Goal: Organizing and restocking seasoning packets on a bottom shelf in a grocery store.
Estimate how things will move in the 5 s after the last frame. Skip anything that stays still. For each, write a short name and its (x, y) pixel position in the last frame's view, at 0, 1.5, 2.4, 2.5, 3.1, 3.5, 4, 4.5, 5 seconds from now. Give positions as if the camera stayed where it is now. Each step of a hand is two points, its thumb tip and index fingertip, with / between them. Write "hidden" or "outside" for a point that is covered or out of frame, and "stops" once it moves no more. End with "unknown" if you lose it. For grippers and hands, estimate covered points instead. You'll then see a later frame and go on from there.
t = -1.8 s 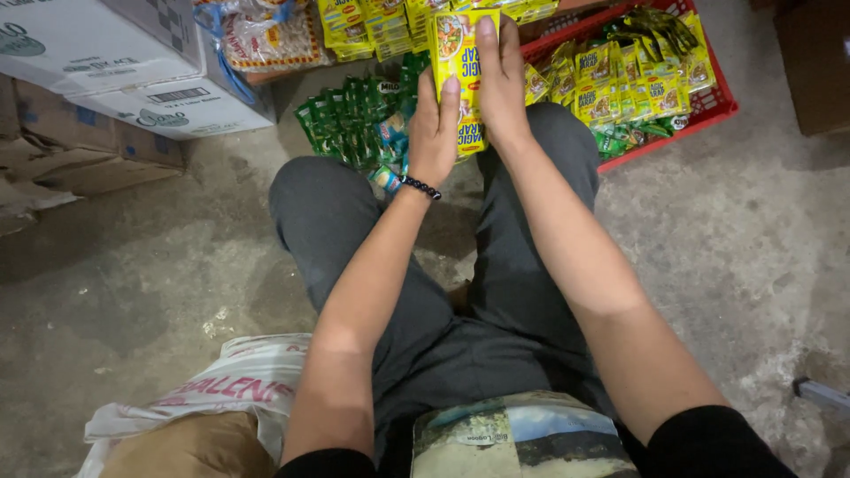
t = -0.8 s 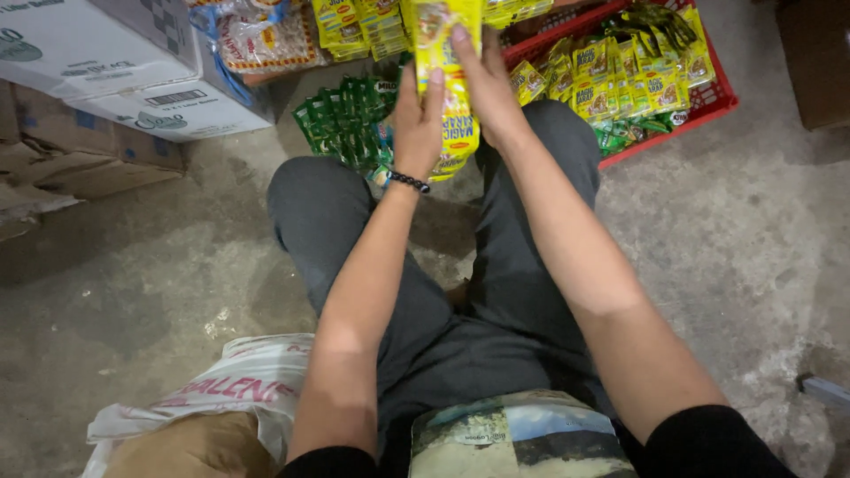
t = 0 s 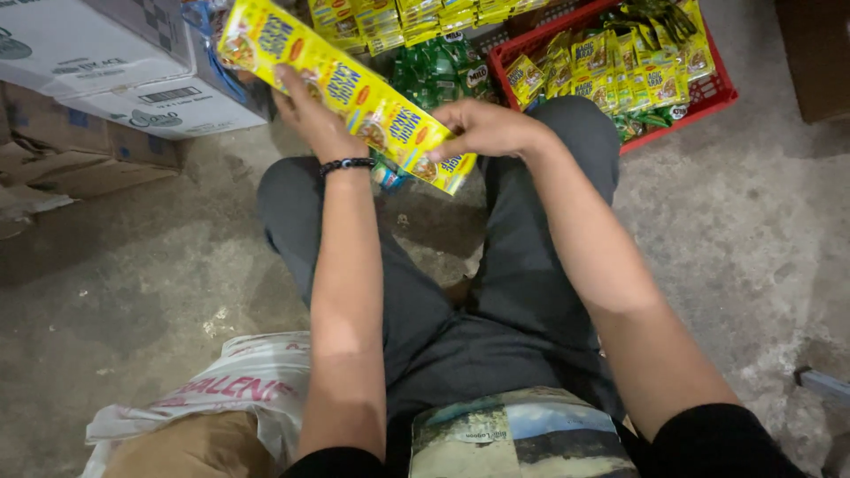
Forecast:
yellow Magic Sarap sachet strip: (348, 90) (420, 70) (442, 73) (446, 78) (426, 85) (427, 84) (409, 98) (389, 63) outside
left hand: (277, 75)/(287, 61) (375, 62)/(373, 38) (396, 70)/(408, 58) (401, 74)/(415, 64) (391, 80)/(417, 73) (389, 71)/(412, 63) (379, 86)/(404, 84) (380, 66)/(384, 56) outside
right hand: (431, 162)/(418, 149) (462, 91)/(443, 64) (460, 50)/(470, 9) (459, 51)/(473, 9) (450, 57)/(457, 13) (428, 73)/(438, 60) (421, 104)/(434, 105) (432, 96)/(426, 60) outside

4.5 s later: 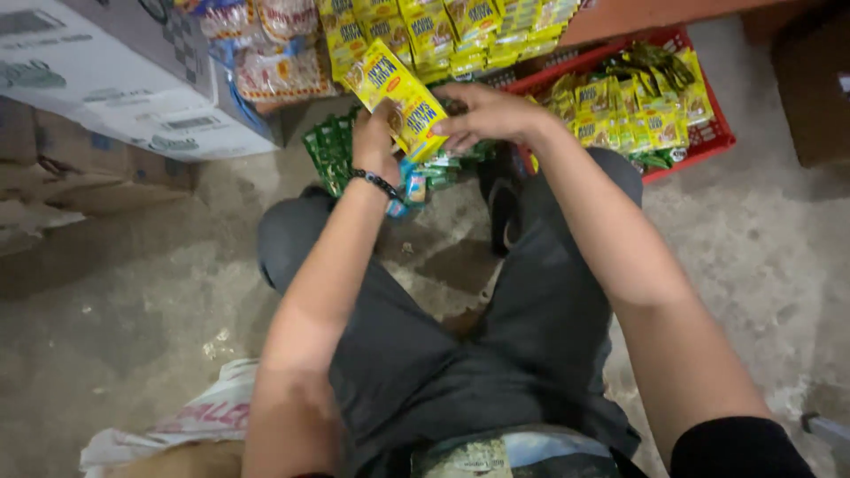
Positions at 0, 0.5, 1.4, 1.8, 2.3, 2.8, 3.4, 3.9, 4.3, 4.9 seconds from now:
yellow Magic Sarap sachet strip: (397, 100) outside outside outside outside outside outside outside outside outside
left hand: (388, 102)/(393, 93) outside outside outside (369, 3)/outside (380, 7)/outside outside outside (328, 19)/outside (348, 17)/outside
right hand: (436, 130)/(432, 98) (412, 16)/outside outside outside (397, 14)/outside (399, 15)/outside outside (357, 15)/outside (358, 34)/outside (366, 47)/(364, 2)

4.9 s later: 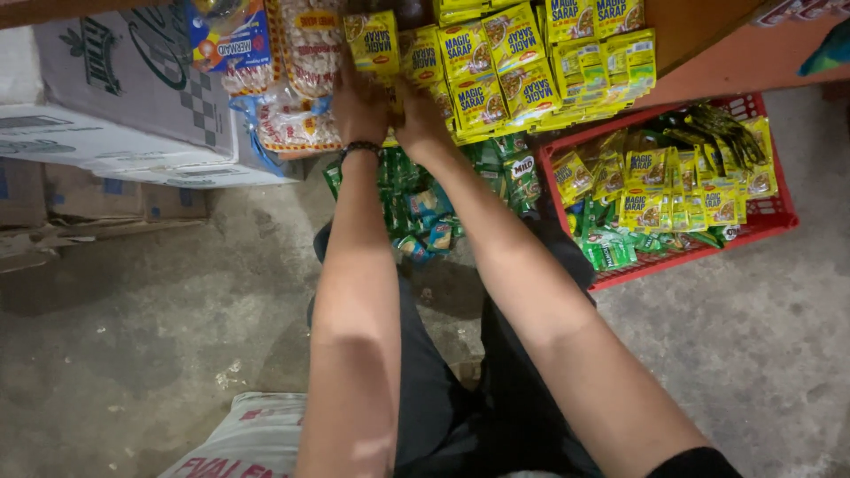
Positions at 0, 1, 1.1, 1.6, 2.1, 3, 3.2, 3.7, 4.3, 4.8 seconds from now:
yellow Magic Sarap sachet strip: (373, 64) (380, 67) (380, 67) (378, 63) (389, 68) (409, 91) stops
yellow Magic Sarap sachet strip: hidden hidden hidden hidden hidden hidden hidden (652, 223) (636, 219) (740, 237)
left hand: (378, 86)/(342, 43) (388, 94)/(390, 46) (388, 100)/(389, 48) (381, 94)/(386, 43) (391, 80)/(387, 42) (639, 227)/(646, 206) (643, 223)/(629, 214) (625, 230)/(620, 233) (648, 219)/(618, 197) (701, 253)/(767, 207)
right hand: (394, 116)/(396, 71) (422, 111)/(416, 87) (422, 116)/(418, 87) (429, 107)/(423, 76) (446, 111)/(439, 91) (686, 277)/(686, 257) (677, 271)/(680, 258) (668, 256)/(680, 242) (633, 265)/(643, 268) (697, 263)/(779, 253)

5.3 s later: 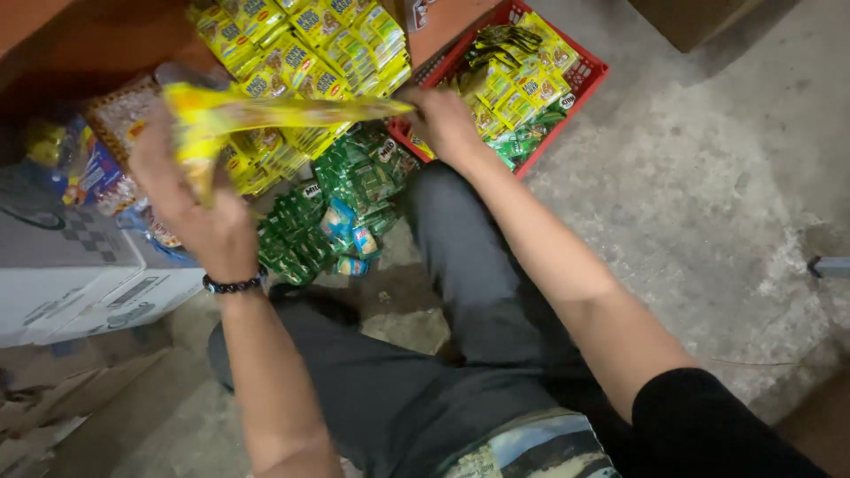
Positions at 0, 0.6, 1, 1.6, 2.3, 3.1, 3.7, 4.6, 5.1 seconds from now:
yellow Magic Sarap sachet strip: (259, 114) (144, 301) (161, 271) (252, 193) (271, 187) (272, 178) (273, 186) (261, 199) (253, 192)
left hand: (214, 154)/(166, 114) (109, 270)/(91, 226) (114, 284)/(82, 266) (207, 193)/(223, 168) (232, 184)/(242, 174) (229, 184)/(248, 165) (222, 191)/(237, 166) (215, 195)/(221, 175) (219, 192)/(219, 175)
right hand: (405, 116)/(397, 99) (197, 289)/(130, 251) (277, 287)/(235, 240) (277, 185)/(277, 144) (281, 186)/(285, 173) (283, 159)/(273, 166) (287, 162)/(292, 172) (263, 187)/(291, 190) (261, 183)/(284, 191)

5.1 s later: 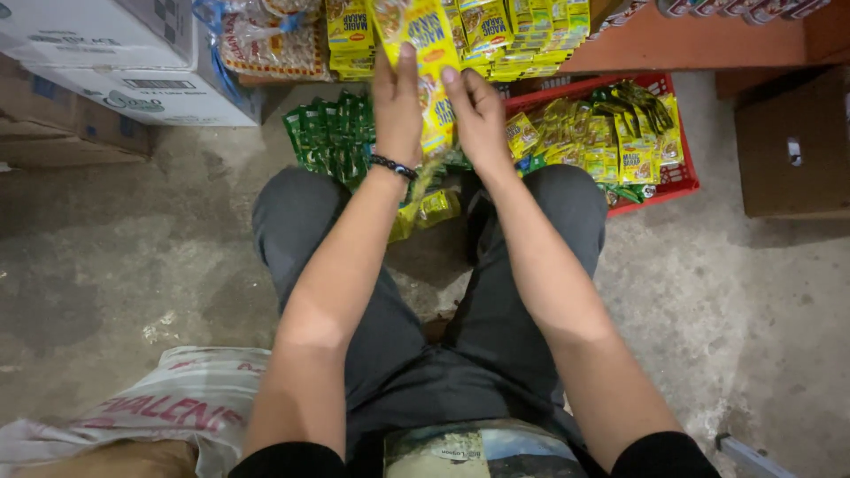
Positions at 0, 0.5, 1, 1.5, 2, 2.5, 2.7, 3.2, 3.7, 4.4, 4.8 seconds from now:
yellow Magic Sarap sachet strip: (428, 73) (362, 91) (372, 91) (421, 92) (447, 74) (467, 71) (464, 69) (471, 84) (467, 85) (450, 80) (403, 90)
left hand: (405, 47)/(406, 31) (249, 7)/outside (236, 9)/outside (348, 19)/outside (411, 40)/(424, 24) (435, 61)/(447, 44) (429, 59)/(447, 50) (441, 67)/(462, 64) (453, 77)/(453, 57) (441, 67)/(442, 49) (344, 29)/(353, 33)
right hand: (448, 72)/(451, 95) (422, 150)/(413, 144) (478, 180)/(464, 154) (478, 144)/(468, 116) (485, 97)/(479, 73) (500, 70)/(503, 43) (489, 77)/(501, 32) (496, 66)/(509, 42) (490, 61)/(494, 37) (465, 75)/(464, 68) (427, 129)/(420, 120)

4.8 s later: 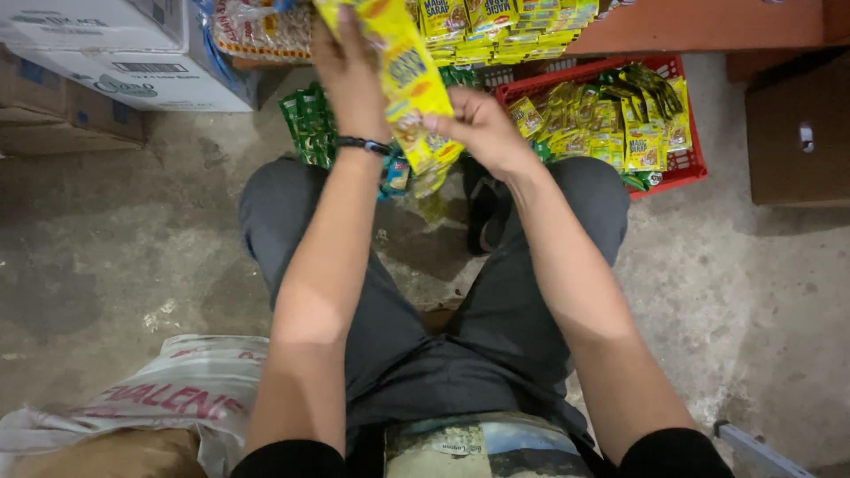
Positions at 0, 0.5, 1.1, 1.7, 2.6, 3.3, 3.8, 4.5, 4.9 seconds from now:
yellow Magic Sarap sachet strip: (405, 77) (367, 93) (406, 92) (441, 72) (465, 68) (474, 74) (475, 83) (426, 66) (427, 85)
left hand: (344, 14)/(353, 18) (247, 12)/outside (314, 11)/outside (394, 30)/(394, 2) (418, 47)/(422, 26) (449, 69)/(441, 45) (460, 75)/(445, 46) (395, 38)/(396, 27) (393, 31)/(389, 20)
right hand: (429, 118)/(423, 108) (449, 184)/(426, 137) (468, 159)/(466, 140) (483, 101)/(484, 87) (490, 73)/(496, 30) (500, 55)/(513, 34) (504, 49)/(485, 34) (437, 102)/(429, 91) (437, 102)/(426, 96)

